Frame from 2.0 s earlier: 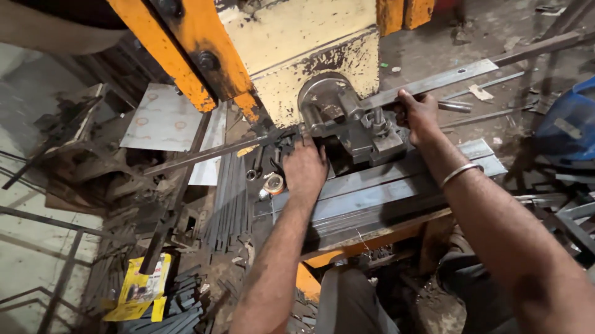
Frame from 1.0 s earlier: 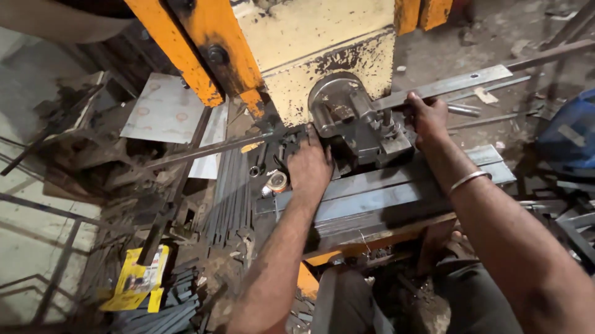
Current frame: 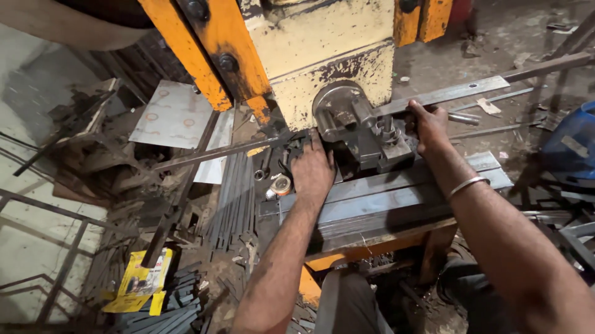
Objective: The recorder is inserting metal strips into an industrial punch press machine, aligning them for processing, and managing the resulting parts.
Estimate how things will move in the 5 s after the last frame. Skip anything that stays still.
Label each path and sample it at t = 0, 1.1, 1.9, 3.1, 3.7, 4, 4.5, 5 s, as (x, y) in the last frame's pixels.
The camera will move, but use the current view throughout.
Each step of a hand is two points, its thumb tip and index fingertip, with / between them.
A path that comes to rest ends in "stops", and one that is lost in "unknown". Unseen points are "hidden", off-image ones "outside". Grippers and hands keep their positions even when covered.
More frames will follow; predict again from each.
flat steel strip with yellowish stain: (409, 103) (587, 85) outside outside outside hidden hidden hidden
flat blue-grey steel strip: (395, 199) (395, 199) (395, 199) (395, 199) (380, 189) (382, 189) (419, 116) (404, 100)
left hand: (332, 154)/(310, 129) (326, 152)/(301, 128) (318, 149)/(299, 126) (326, 154)/(313, 140) (352, 206)/(344, 186) (344, 199)/(338, 194) (331, 145)/(321, 132) (320, 147)/(305, 128)
right hand: (410, 101)/(410, 109) outside outside (411, 201)/(412, 177) (405, 198)/(399, 186) (412, 189)/(406, 179) (413, 128)/(416, 107) (409, 112)/(408, 95)

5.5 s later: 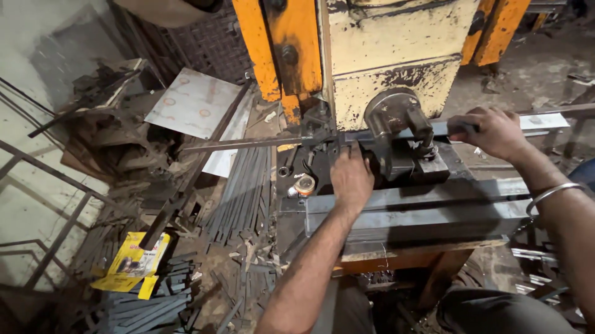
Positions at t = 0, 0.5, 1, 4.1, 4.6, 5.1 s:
flat blue-grey steel strip: (451, 129) (448, 127) (455, 124) (423, 112) (423, 131) (391, 141)
left hand: (367, 160)/(353, 140) (367, 162)/(350, 136) (367, 161)/(353, 136) (352, 158)/(343, 153) (343, 169)/(329, 141) (321, 180)/(305, 144)
right hand: (452, 141)/(451, 125) (448, 139)/(448, 123) (446, 136)/(452, 120) (422, 167)/(424, 166) (431, 181)/(431, 190) (445, 195)/(448, 197)

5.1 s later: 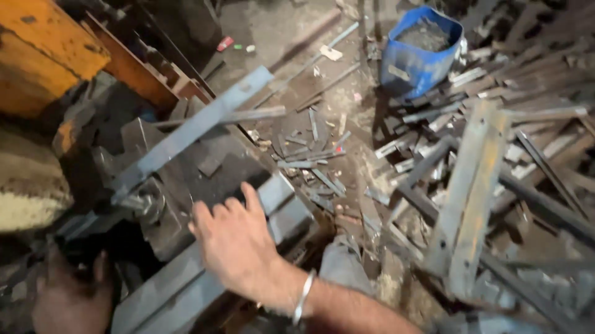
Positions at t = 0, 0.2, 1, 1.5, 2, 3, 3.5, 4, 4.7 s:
flat blue-grey steel strip: (172, 147) (170, 160) (179, 139) (181, 136) (181, 147) (198, 125) (198, 127) (198, 126) (189, 127)
left hand: (105, 260)/(44, 240) (95, 268)/(65, 249) (128, 231)/(79, 221) (133, 226)/(93, 221) (138, 230)/(84, 220) (137, 236)/(82, 227) (137, 237)/(85, 226) (137, 236)/(86, 226) (139, 232)/(88, 222)
right hand: (193, 228)/(206, 221) (198, 240)/(193, 203) (215, 214)/(216, 194) (205, 220)/(222, 195) (211, 222)/(234, 200) (224, 97)/(229, 109) (214, 108)/(216, 117) (208, 113)/(211, 119) (201, 115)/(204, 120)

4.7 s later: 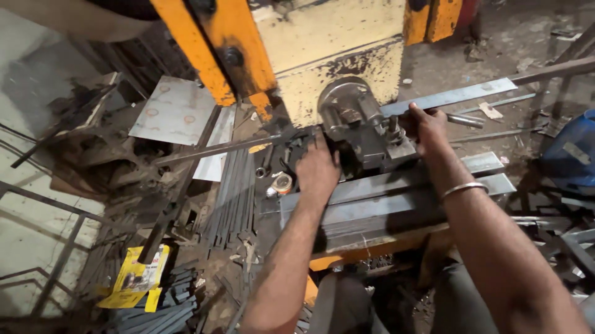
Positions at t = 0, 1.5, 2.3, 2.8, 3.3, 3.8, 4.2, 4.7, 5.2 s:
flat blue-grey steel strip: (414, 105) (414, 106) (434, 110) outside (574, 82) (472, 103) (424, 107) (420, 108) (418, 110)
left hand: (338, 154)/(315, 130) (338, 155)/(315, 129) (341, 153)/(314, 128) (339, 153)/(324, 140) (338, 153)/(320, 136) (337, 154)/(315, 132) stops
right hand: (412, 104)/(410, 108) (416, 102)/(422, 114) (431, 116)/(428, 104) outside (585, 75)/outside (472, 99)/(471, 100) (418, 103)/(419, 110) (431, 103)/(428, 111) (426, 108)/(425, 111)

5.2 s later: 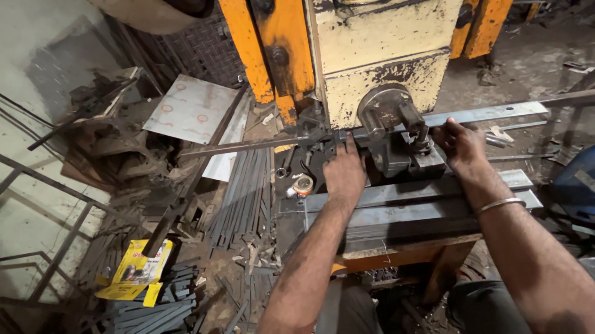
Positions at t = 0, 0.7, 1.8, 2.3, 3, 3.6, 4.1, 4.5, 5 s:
flat blue-grey steel strip: (444, 119) (443, 116) (445, 117) (447, 118) (518, 119) outside outside outside outside
left hand: (362, 159)/(345, 135) (364, 159)/(345, 135) (365, 159)/(346, 135) (364, 163)/(346, 136) (369, 160)/(345, 131) (358, 151)/(339, 129) (354, 153)/(337, 123) (359, 151)/(343, 121) (363, 151)/(345, 129)
right hand: (450, 118)/(448, 121) (443, 117)/(437, 121) (444, 118)/(441, 122) (453, 117)/(463, 117) (521, 117)/(520, 104) outside outside outside outside

